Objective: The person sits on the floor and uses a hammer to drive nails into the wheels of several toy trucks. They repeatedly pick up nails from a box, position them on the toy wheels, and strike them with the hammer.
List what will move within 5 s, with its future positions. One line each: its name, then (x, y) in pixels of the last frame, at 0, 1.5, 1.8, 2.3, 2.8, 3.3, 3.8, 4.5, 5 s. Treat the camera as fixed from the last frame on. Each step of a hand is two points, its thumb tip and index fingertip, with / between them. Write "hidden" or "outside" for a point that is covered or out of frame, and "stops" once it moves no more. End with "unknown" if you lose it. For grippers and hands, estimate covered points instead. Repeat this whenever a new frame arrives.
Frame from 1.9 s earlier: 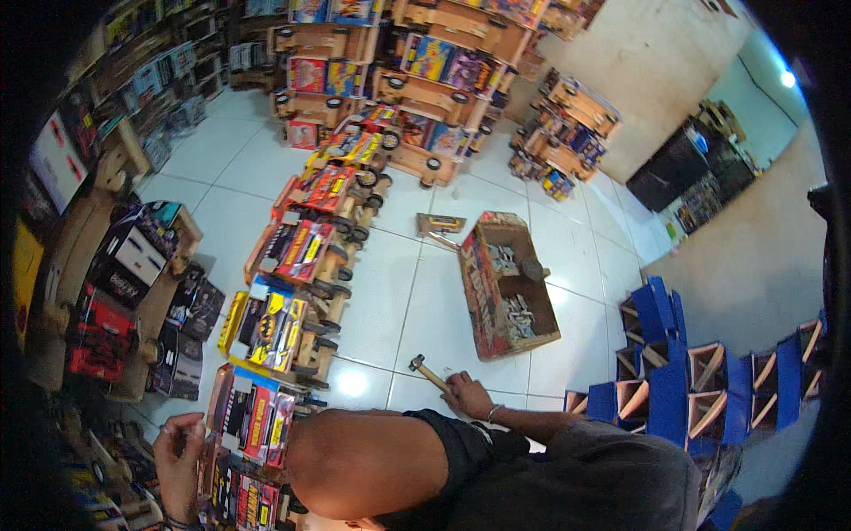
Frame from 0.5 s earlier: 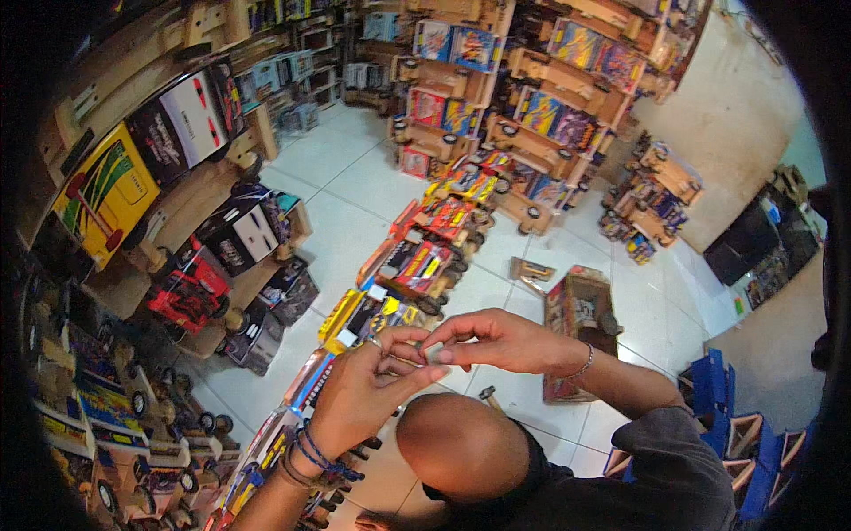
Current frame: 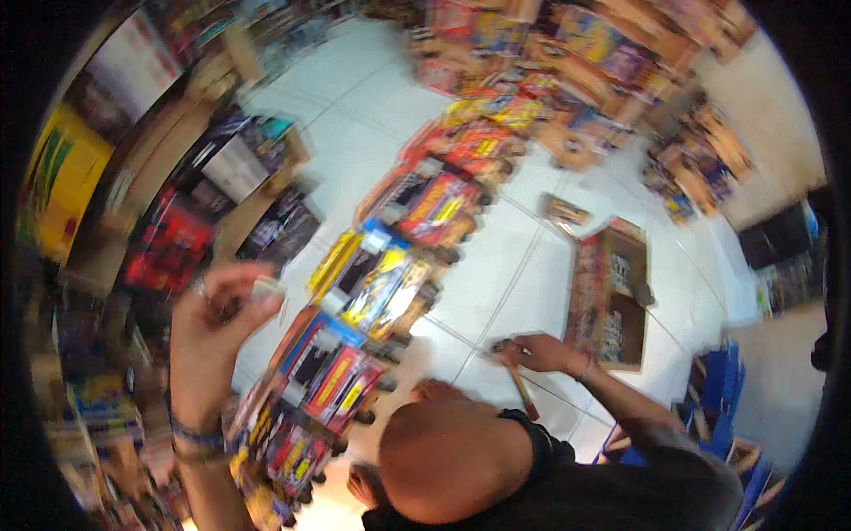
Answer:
wooden-handled hammer: (515, 373) (498, 362) (446, 372) (388, 384) (381, 402) (379, 392) (378, 396) (412, 377) (592, 324)
small grey tab piece: (266, 288) (289, 413) (288, 416) (285, 418) hidden hidden hidden (289, 414) (286, 416)
left hand: (277, 302)/(269, 271) (303, 398)/(310, 381) (302, 403)/(308, 384) (299, 405)/(306, 390) (302, 401)/(307, 385) (305, 403)/(308, 387) (306, 398)/(309, 383) (302, 403)/(307, 388) (281, 400)/(285, 375)
right hand: (504, 355)/(513, 354) (489, 449)/(483, 420) (448, 451)/(442, 414) (412, 450)/(386, 411) (418, 457)/(364, 443) (434, 450)/(372, 433) (430, 459)/(364, 438) (422, 441)/(397, 400) (589, 360)/(593, 347)

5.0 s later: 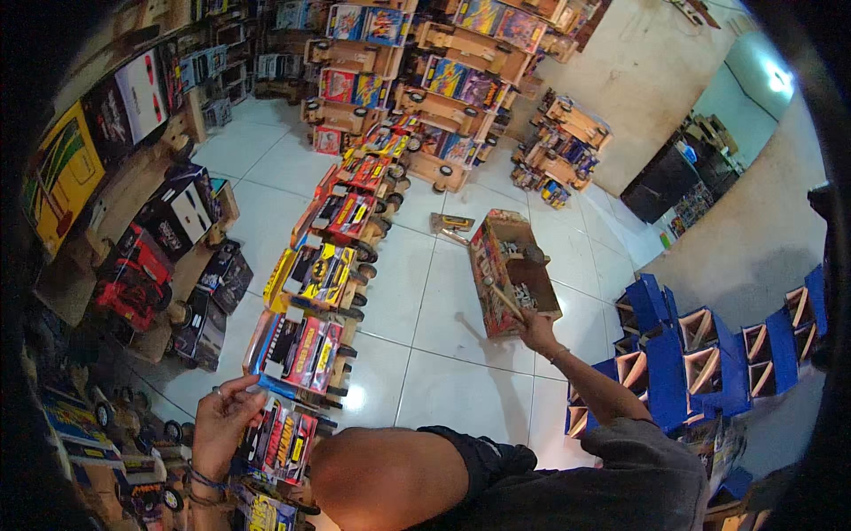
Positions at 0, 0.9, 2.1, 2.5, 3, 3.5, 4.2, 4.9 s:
wooden-handled hammer: (507, 303) (519, 361) (539, 356) (539, 356) hidden hidden hidden (528, 286)
open cardboard box of small parts: (513, 272) (504, 336) (490, 334) stops
small grey tab piece: hidden hidden hidden hidden hidden hidden (360, 344) (207, 374)
left hand: (259, 398)/(257, 380) (235, 393)/(242, 387) (225, 400)/(232, 394) (226, 399)/(233, 392) (233, 399)/(238, 393) (225, 388)/(219, 374) (384, 360)/(364, 342) (204, 370)/(199, 355)
right hand: (515, 325)/(514, 315) (523, 376)/(529, 364) (485, 334)/(478, 328) (485, 321)/(488, 319) (499, 300)/(498, 305) (485, 286)/(478, 297) (474, 285)/(483, 284) (529, 281)/(535, 289)

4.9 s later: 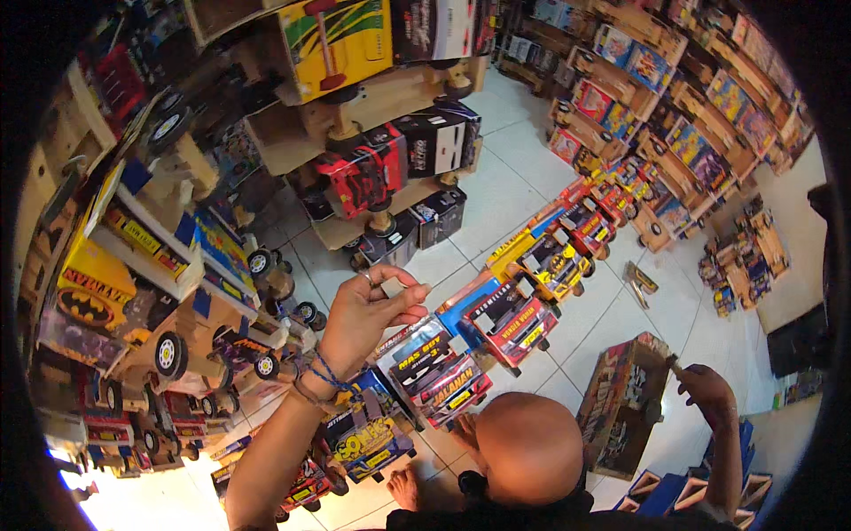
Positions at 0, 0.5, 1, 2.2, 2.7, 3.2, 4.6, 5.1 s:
wooden-handled hammer: (678, 370) (535, 319) (437, 339) (553, 331) (512, 362) (499, 367) (480, 381) (489, 380)
small grey tab piece: (416, 292) (431, 345) (409, 359) (416, 377) stops
left hand: (421, 287)/(415, 272) (410, 341)/(419, 333) (406, 365)/(416, 351) (415, 382)/(414, 370) stops
right hand: (680, 366)/(679, 377) (520, 344)/(518, 332) (445, 362)/(445, 353) (574, 372)/(576, 330) (550, 398)/(542, 351) (540, 404)/(532, 356) (531, 408)/(506, 376) (540, 405)/(510, 375)

